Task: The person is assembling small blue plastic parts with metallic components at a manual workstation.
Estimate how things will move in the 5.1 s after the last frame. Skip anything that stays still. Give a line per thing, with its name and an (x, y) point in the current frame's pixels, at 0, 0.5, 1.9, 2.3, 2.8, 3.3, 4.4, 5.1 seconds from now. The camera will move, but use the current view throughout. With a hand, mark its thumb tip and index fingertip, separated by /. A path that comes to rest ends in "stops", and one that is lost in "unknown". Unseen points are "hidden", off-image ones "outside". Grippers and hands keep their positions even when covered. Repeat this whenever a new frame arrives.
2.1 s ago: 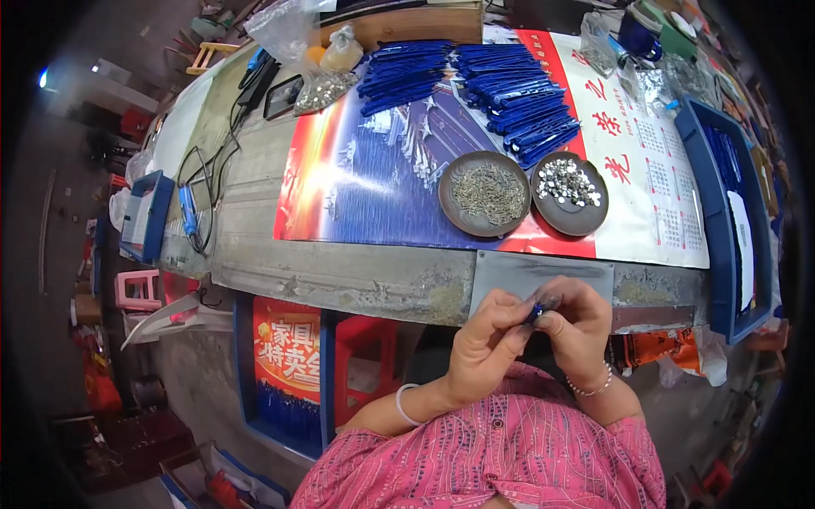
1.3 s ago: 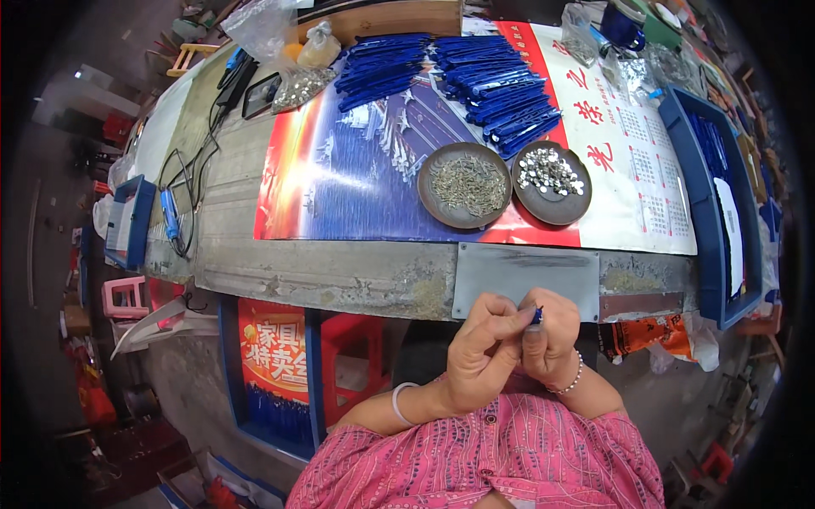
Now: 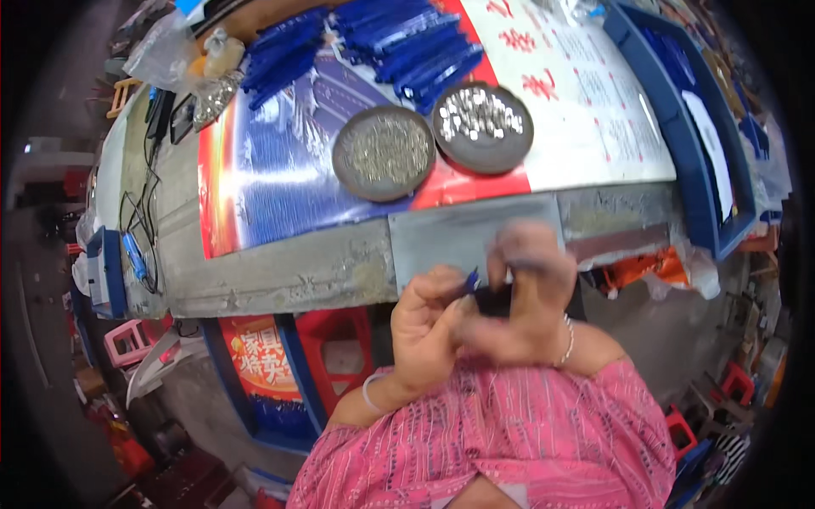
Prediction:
blue plastic strip: (470, 280) (495, 242) (523, 250) (525, 254) (521, 270) (520, 259) (482, 244) (409, 206)
left hand: (461, 315)/(451, 296) (484, 252)/(496, 234) (507, 274)/(516, 245) (512, 290)/(519, 257) (508, 292)/(514, 268) (504, 290)/(512, 263) (468, 259)/(479, 237) (479, 222)/(500, 213)
right hand: (471, 283)/(505, 221) (601, 226)/(592, 218) (528, 245)/(533, 258) (518, 260)/(528, 262) (529, 243)/(536, 252) (505, 266)/(518, 273) (592, 219)/(581, 226) (594, 225)/(586, 227)

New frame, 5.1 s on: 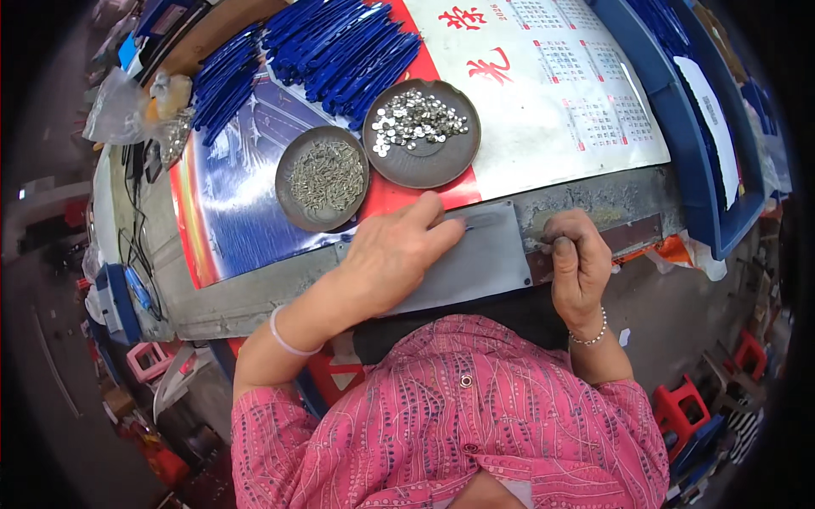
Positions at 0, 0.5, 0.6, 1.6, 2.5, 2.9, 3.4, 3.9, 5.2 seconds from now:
blue plastic strip: (355, 233) (442, 255) (459, 268) (448, 284) (436, 301) (435, 303) (437, 301) (445, 305) (440, 315)
left hand: (432, 239)/(453, 227) (438, 280)/(442, 251) (448, 288)/(446, 250) (442, 318)/(437, 294) (430, 322)/(425, 300) (427, 325)/(422, 303) (427, 322)/(421, 301) (439, 324)/(429, 298) (432, 334)/(424, 311)
right hand: (558, 238)/(552, 237) (478, 293)/(486, 280) (469, 288)/(481, 275) (434, 292)/(456, 289) (434, 306)/(443, 299) (438, 304)/(445, 296) (432, 308)/(441, 301) (431, 305)/(447, 304) (441, 309)/(443, 306)

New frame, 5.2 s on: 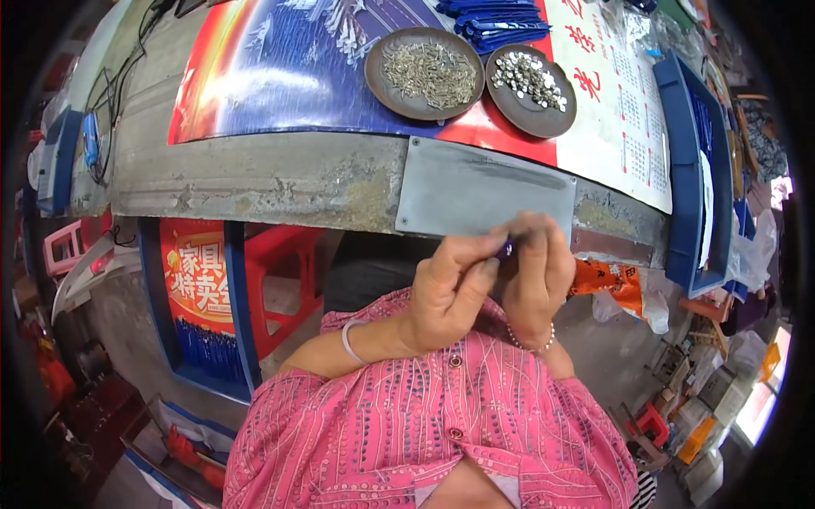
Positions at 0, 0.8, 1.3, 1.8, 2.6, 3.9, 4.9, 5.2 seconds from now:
blue plastic strip: (504, 249) (501, 244) (321, 242) (192, 341) hidden hidden hidden hidden
blue plastic strip: hidden hidden hidden hidden hidden (279, 80) (321, 172) (324, 182)
left hand: (484, 270)/(490, 240) (480, 262)/(487, 239) (319, 267)/(310, 238) (196, 343)/(193, 341) (311, 65)/(317, 46) (270, 90)/(271, 77) (330, 179)/(316, 157) (328, 191)/(320, 165)
right hand: (510, 243)/(510, 241) (525, 240)/(501, 227) (524, 207)/(466, 212) (404, 254)/(400, 245) (556, 225)/(553, 219) outside outside outside

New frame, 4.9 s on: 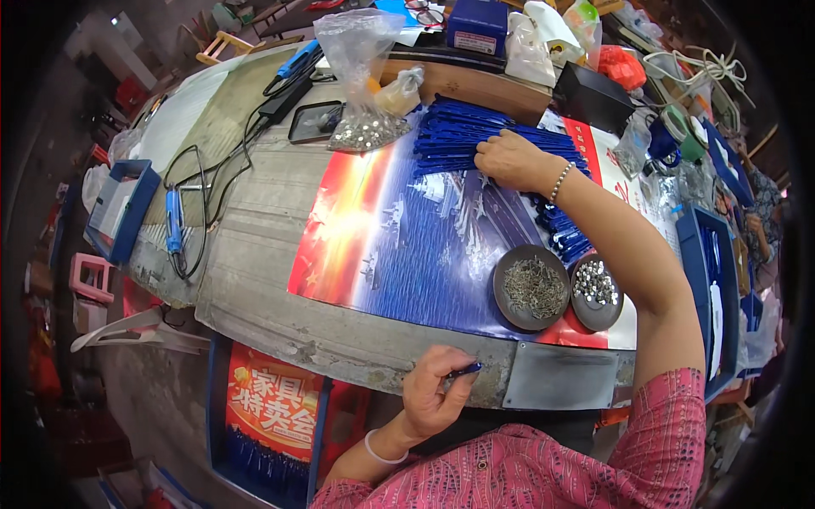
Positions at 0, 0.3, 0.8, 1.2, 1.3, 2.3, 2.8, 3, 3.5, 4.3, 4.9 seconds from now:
blue plastic strip: (466, 369) (466, 376) (530, 399) (549, 414) (550, 416) (558, 408) (542, 395) (538, 386) (536, 379) (519, 369) (529, 396)
thin metal pin: hidden hidden (541, 396) (569, 414) (572, 415) hidden hidden hidden hidden hidden hidden
left hand: (470, 374)/(466, 359) (467, 382)/(467, 365) (515, 403)/(523, 391) (539, 418)/(546, 408) (541, 420)/(549, 409) (544, 415)/(553, 404) (530, 407)/(543, 391) (528, 399)/(537, 381) (527, 391)/(533, 373) (511, 381)/(517, 362) (517, 401)/(525, 386)
right hand: (494, 172)/(495, 169) (507, 204)/(506, 194) (559, 396)/(558, 395) (581, 414)/(583, 398) (584, 416)/(585, 399) (570, 400)/(573, 399) (605, 312)/(603, 301) (598, 312)/(595, 300) (572, 314)/(572, 302) (541, 288)/(552, 280) (555, 328)/(555, 330)

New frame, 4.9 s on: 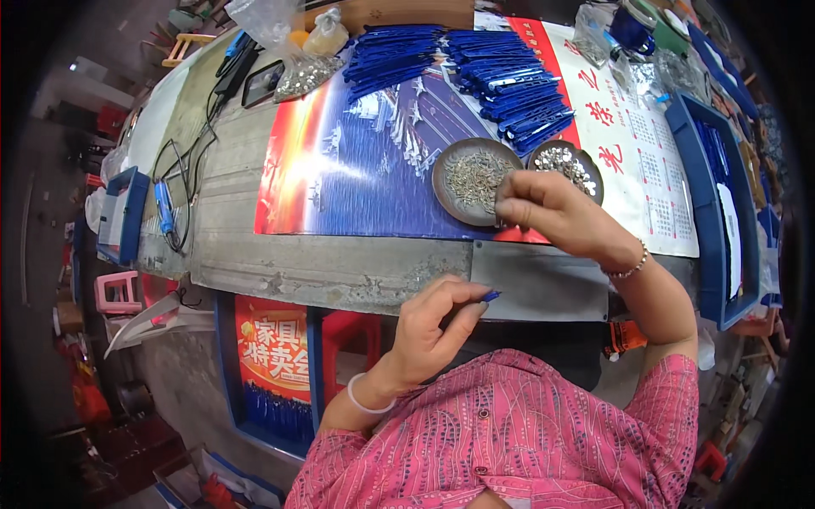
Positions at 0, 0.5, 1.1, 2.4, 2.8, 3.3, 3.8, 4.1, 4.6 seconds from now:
blue plastic strip: (488, 296) (450, 307) (455, 314) (504, 301) (497, 299) (513, 280) (532, 295) (540, 293) (546, 304)
left hand: (474, 304)/(481, 284) (477, 326)/(488, 309) (485, 331)/(489, 317) (490, 306)/(500, 293) (486, 308)/(494, 291) (504, 297)/(510, 275) (520, 314)/(532, 290) (529, 314)/(540, 291) (533, 328)/(539, 305)
right hand: (499, 211)/(507, 216) (509, 301)/(522, 297) (507, 322)/(520, 303) (589, 232)/(589, 213) (568, 227)/(571, 212) (526, 303)/(533, 293) (533, 304)/(549, 290) (540, 303)/(551, 292) (547, 308)/(553, 301)

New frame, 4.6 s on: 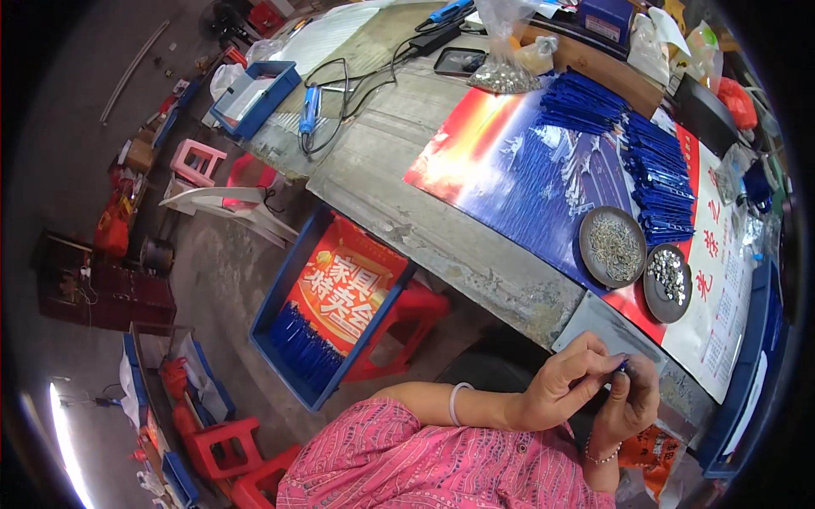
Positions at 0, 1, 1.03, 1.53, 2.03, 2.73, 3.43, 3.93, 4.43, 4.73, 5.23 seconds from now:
blue plastic strip: (621, 366) (607, 380) (605, 379) (601, 364) (593, 365) (606, 357) (625, 325) (605, 316) (597, 326) (623, 327) (610, 346)
left hand: (601, 382)/(621, 363) (592, 389)/(609, 377) (594, 388)/(610, 375) (586, 372)/(598, 366) (574, 375)/(585, 364) (592, 359)/(604, 349) (632, 346)/(643, 348) (610, 332)/(625, 332) (614, 343)/(626, 340) (614, 339)/(627, 318) (606, 348)/(615, 334)
right hand: (620, 370)/(625, 368) (632, 359)/(678, 344) (620, 371)/(667, 352) (595, 364)/(598, 375) (597, 367)/(594, 381) (665, 383)/(645, 398) (658, 388)/(656, 390) (653, 386)/(654, 390) (650, 387)/(650, 388) (646, 361)/(644, 360) (624, 362)/(625, 363)

